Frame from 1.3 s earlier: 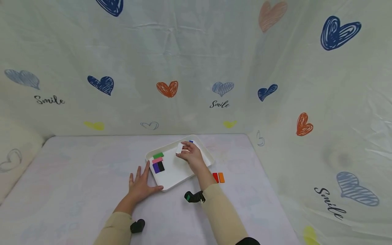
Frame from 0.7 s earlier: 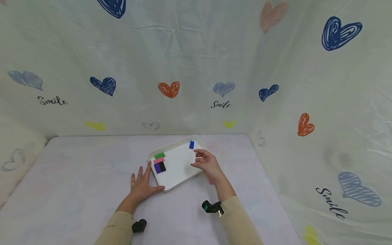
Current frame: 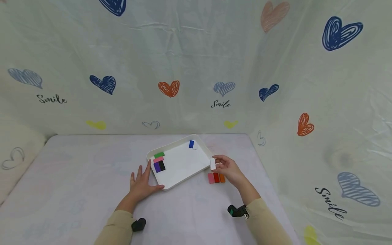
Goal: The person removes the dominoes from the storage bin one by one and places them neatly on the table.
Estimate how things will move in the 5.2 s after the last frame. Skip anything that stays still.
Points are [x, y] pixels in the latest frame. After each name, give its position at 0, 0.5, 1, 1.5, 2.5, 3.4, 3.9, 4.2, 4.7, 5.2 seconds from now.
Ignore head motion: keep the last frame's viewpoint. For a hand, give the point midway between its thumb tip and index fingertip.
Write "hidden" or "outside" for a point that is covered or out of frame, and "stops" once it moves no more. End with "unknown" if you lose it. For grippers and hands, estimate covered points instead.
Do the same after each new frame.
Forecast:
white domino: [213, 164] [225, 171] [227, 174] [229, 175] stops
right hand: [211, 164] [223, 172] [226, 175] [229, 176] [227, 178] [226, 178] [227, 177] [224, 169] [199, 165] [174, 163]

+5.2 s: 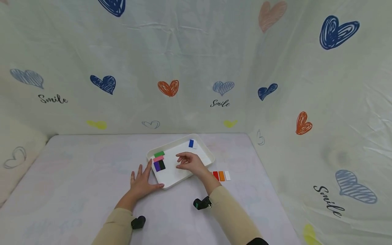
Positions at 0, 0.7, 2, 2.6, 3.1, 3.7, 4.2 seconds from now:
black domino: [162, 165] [162, 165] [162, 165] [162, 165] [163, 164] [171, 162] [184, 163]
right hand: [174, 162] [160, 162] [159, 167] [158, 167] [159, 167] [167, 164] [181, 166]

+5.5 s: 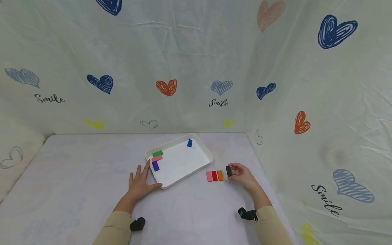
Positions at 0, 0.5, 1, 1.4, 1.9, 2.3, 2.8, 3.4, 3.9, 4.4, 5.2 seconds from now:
right hand: [227, 173] [231, 176] [230, 176] [230, 177] [230, 177] [230, 176] [229, 176] [230, 175] [212, 165] [184, 163] [157, 165]

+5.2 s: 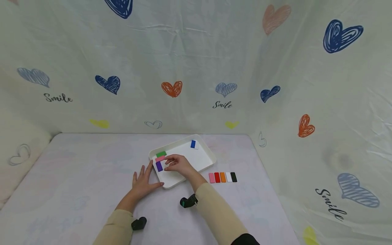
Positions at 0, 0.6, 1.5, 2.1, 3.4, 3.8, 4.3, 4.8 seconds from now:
purple domino: [159, 166] [159, 166] [160, 166] [160, 169] [171, 165] [180, 169] [196, 181] [211, 188]
right hand: [161, 165] [157, 168] [157, 169] [158, 171] [167, 167] [178, 172] [194, 184] [208, 191]

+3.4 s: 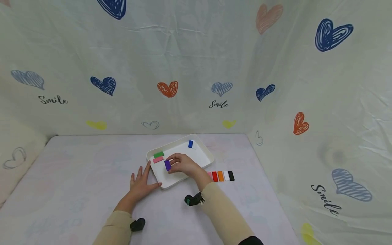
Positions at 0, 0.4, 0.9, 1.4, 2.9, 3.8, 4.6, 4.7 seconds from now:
purple domino: [168, 165] [178, 169] [194, 181] [208, 187] [213, 189] stops
right hand: [164, 167] [175, 172] [191, 183] [206, 190] [210, 192] [211, 193] [207, 175] [202, 173]

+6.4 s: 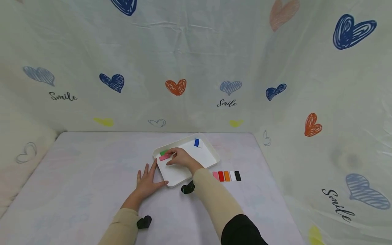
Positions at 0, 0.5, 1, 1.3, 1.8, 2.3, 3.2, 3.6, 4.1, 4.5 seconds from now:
pink domino: [165, 157] [165, 157] [165, 158] [166, 159] [167, 160] [168, 161] [181, 161] [192, 164] [209, 176] [220, 184]
right hand: [162, 160] [160, 161] [161, 161] [161, 162] [161, 163] [162, 163] [177, 161] [190, 164] [206, 178] [217, 185]

